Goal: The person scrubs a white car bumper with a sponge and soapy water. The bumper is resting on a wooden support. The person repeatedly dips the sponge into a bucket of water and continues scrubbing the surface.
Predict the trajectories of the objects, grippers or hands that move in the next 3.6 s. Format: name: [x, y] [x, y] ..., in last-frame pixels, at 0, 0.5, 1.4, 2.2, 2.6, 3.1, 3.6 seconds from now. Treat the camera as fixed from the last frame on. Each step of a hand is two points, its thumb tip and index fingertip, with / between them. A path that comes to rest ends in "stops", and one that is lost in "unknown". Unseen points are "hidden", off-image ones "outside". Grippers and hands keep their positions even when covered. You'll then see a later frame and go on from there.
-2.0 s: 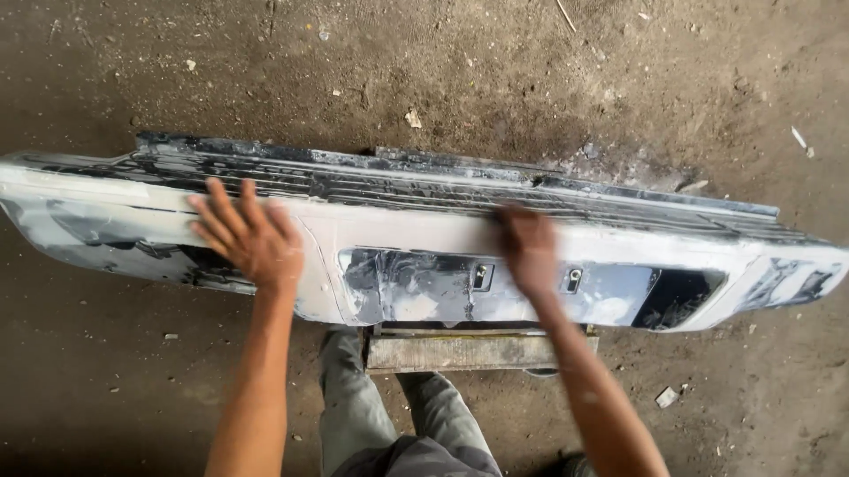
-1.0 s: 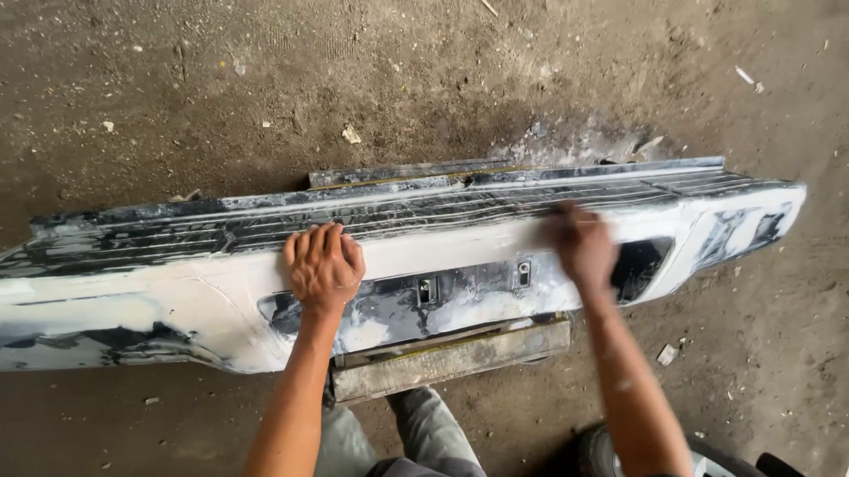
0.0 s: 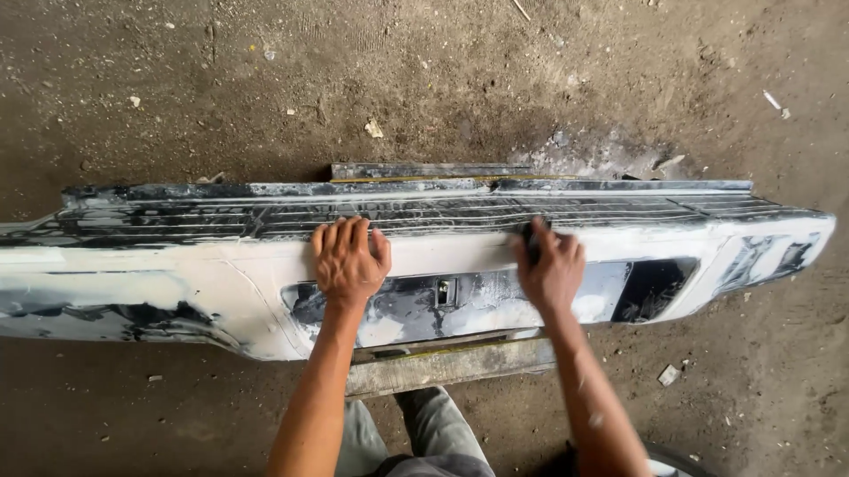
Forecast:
black sponge: [533, 241] [572, 212] [624, 228] [528, 234] [460, 242] [447, 231] [467, 234]
right hand: [525, 228]/[546, 211] [550, 212]/[570, 211] [585, 228]/[594, 218] [547, 241]/[541, 219] [482, 249]/[489, 223] [466, 237]/[473, 215] [473, 237]/[478, 220]

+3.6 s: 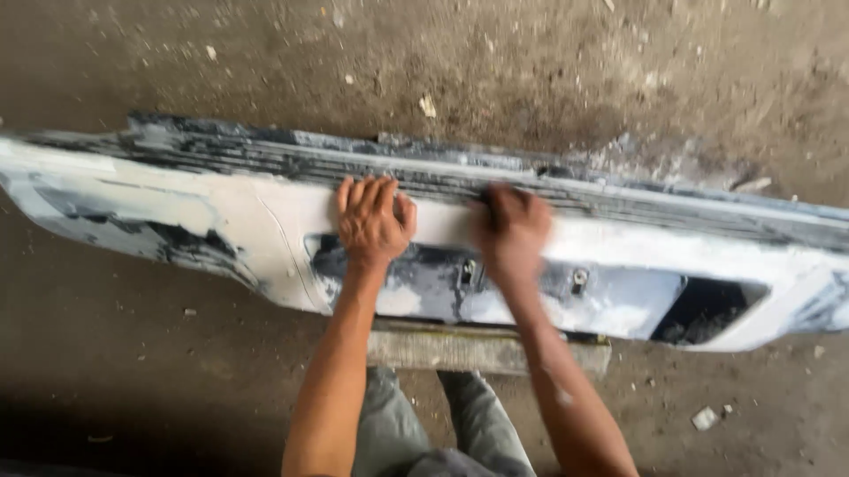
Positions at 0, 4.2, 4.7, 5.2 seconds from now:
black sponge: [495, 208] [319, 228] [270, 221] [225, 209]
right hand: [500, 212]/[508, 195] [327, 237]/[325, 219] [269, 226]/[277, 206] [233, 217]/[217, 193]

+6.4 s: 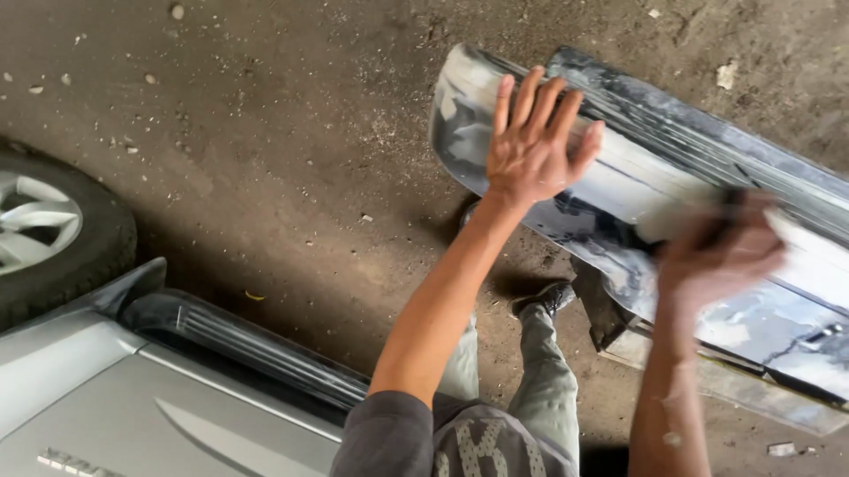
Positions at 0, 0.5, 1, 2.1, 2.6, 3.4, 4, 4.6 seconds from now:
black sponge: [722, 216] [710, 216] [811, 233] [746, 202] [819, 211] [640, 107] [835, 201] [759, 134]
left hand: [600, 127]/[575, 90] [607, 123]/[580, 92] [625, 121]/[598, 96] [705, 149]/[696, 126] [703, 149]/[693, 122] [682, 114]/[655, 88] outside/[831, 162] [796, 123]/[769, 115]
right hand: [708, 220]/[749, 208] [710, 228]/[747, 207] [796, 235]/[834, 221] [748, 206]/[795, 192] [829, 202]/[844, 198] outside outside outside

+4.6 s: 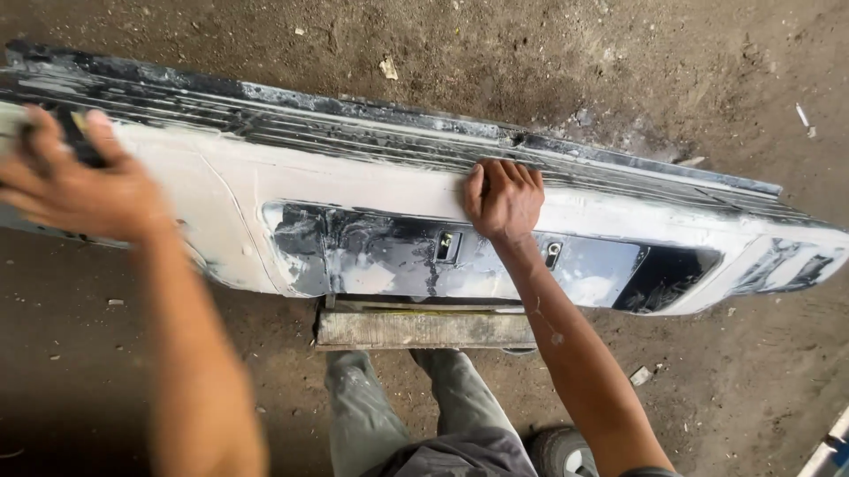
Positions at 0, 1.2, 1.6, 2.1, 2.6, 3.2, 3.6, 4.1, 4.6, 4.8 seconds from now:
black sponge: [72, 138] [90, 132] [62, 132] [274, 179] [368, 197] [146, 135] [117, 136] [140, 155] [280, 172] [322, 178]
left hand: [152, 120]/[109, 119] [159, 127]/[107, 107] [136, 125]/[78, 103] [282, 178]/[237, 167] [369, 191]/[361, 173] [221, 136]/[181, 114] [227, 142]/[193, 131] [220, 137]/[177, 151] [316, 165]/[290, 151] [358, 184]/[350, 160]
right hand: [482, 167]/[482, 168] [475, 167]/[478, 173] [469, 165]/[476, 172] [466, 161]/[469, 169] [470, 156]/[470, 167] [477, 153]/[471, 164] [465, 159]/[462, 167] stops

